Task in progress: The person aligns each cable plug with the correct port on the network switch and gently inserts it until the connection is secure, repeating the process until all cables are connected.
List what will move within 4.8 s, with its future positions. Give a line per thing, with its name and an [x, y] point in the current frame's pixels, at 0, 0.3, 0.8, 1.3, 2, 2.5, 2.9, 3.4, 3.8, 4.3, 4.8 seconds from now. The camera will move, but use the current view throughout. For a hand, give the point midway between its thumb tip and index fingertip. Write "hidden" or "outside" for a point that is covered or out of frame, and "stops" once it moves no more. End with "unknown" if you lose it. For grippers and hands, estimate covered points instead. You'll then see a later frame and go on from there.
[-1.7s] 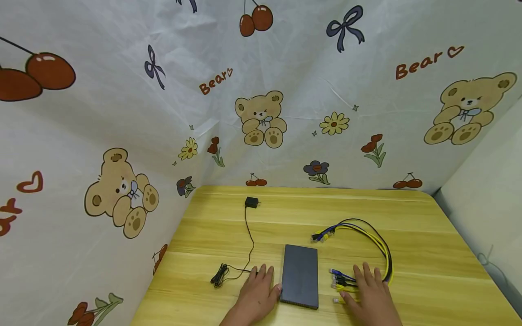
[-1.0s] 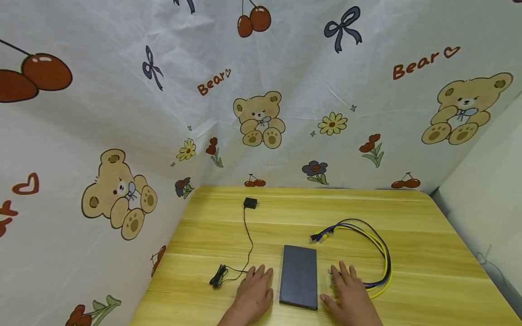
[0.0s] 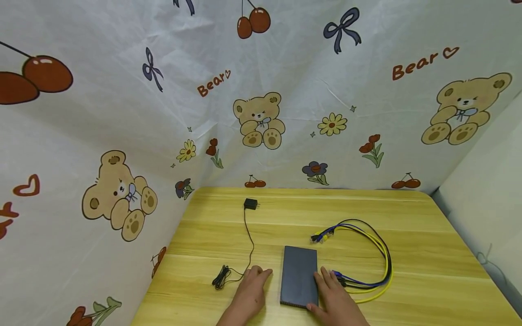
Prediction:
left hand: [268, 281] [267, 282] [266, 284] [270, 284] [272, 282] [272, 284] [275, 284] [276, 284] [275, 288] [277, 289] [280, 288]
right hand: [314, 293] [313, 294] [312, 295] [310, 297] [301, 294] [294, 290] stops

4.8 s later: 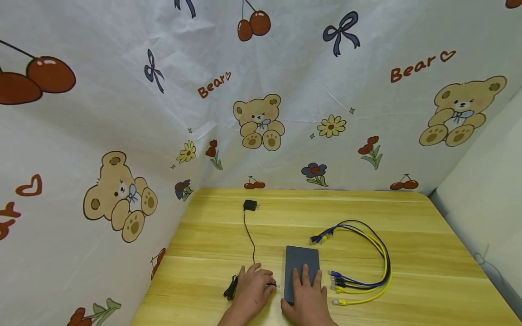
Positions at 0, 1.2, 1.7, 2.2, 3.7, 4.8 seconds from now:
left hand: [280, 289] [286, 297] [286, 298] [286, 292] [287, 294] [288, 290]

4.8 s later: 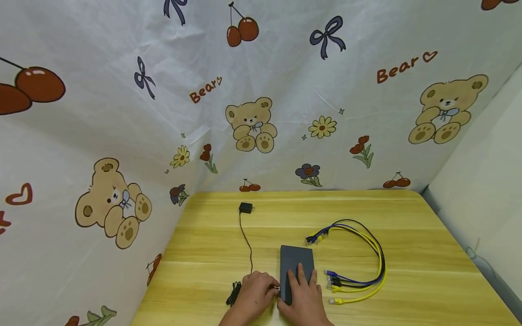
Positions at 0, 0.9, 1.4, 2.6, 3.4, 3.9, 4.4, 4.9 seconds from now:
dark gray network switch: [296, 273] [296, 273] [295, 274] [292, 271] [290, 275] [287, 280] [286, 283] [286, 284]
left hand: [284, 291] [286, 288] [285, 288] [294, 277] [306, 288] [302, 294] [303, 292] [309, 275]
right hand: [286, 287] [285, 287] [283, 291] [285, 285] [328, 276] [332, 279] [330, 278] [328, 269]

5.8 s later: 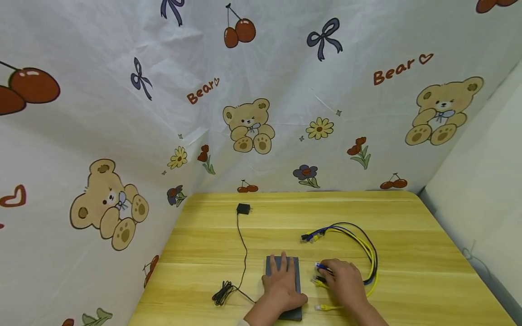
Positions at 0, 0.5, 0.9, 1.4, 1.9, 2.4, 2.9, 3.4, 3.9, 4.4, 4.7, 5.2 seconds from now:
blue ethernet cable: [371, 248] [371, 248] [368, 247] [365, 245] [365, 245] stops
black ethernet cable: [374, 256] [374, 256] [374, 256] [374, 256] [374, 256] [374, 256] [374, 256] [374, 256] [374, 256] [374, 256] [374, 256] [348, 255]
right hand: [324, 271] [322, 270] [320, 271] [317, 272] [316, 271] [315, 274] [315, 275] [314, 274] [314, 274] [312, 275] [311, 276] [311, 283]

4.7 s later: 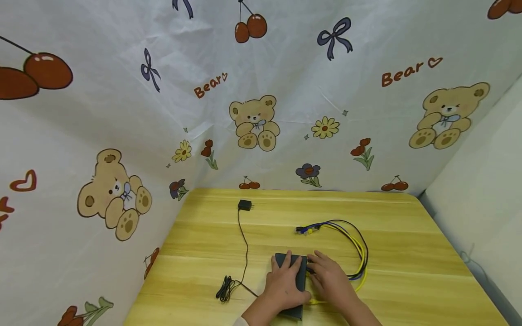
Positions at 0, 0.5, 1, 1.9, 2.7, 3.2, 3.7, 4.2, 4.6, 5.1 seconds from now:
right hand: [312, 274] [312, 280] [313, 279] [314, 294] [317, 290] [315, 286] [315, 283] stops

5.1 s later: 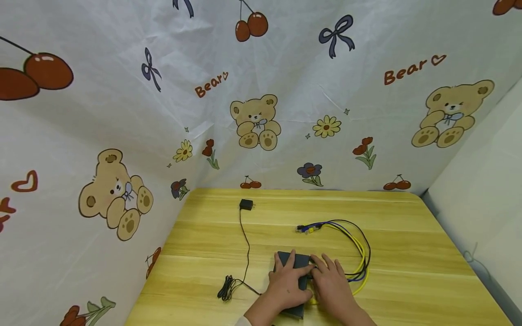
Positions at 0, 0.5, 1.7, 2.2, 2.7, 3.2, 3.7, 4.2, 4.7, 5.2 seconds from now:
left hand: [318, 279] [317, 279] [314, 273] [308, 277] stops
right hand: [315, 279] [315, 281] [314, 278] [317, 279] [309, 291] [316, 290] [317, 291] [318, 302] [316, 304] [315, 299]

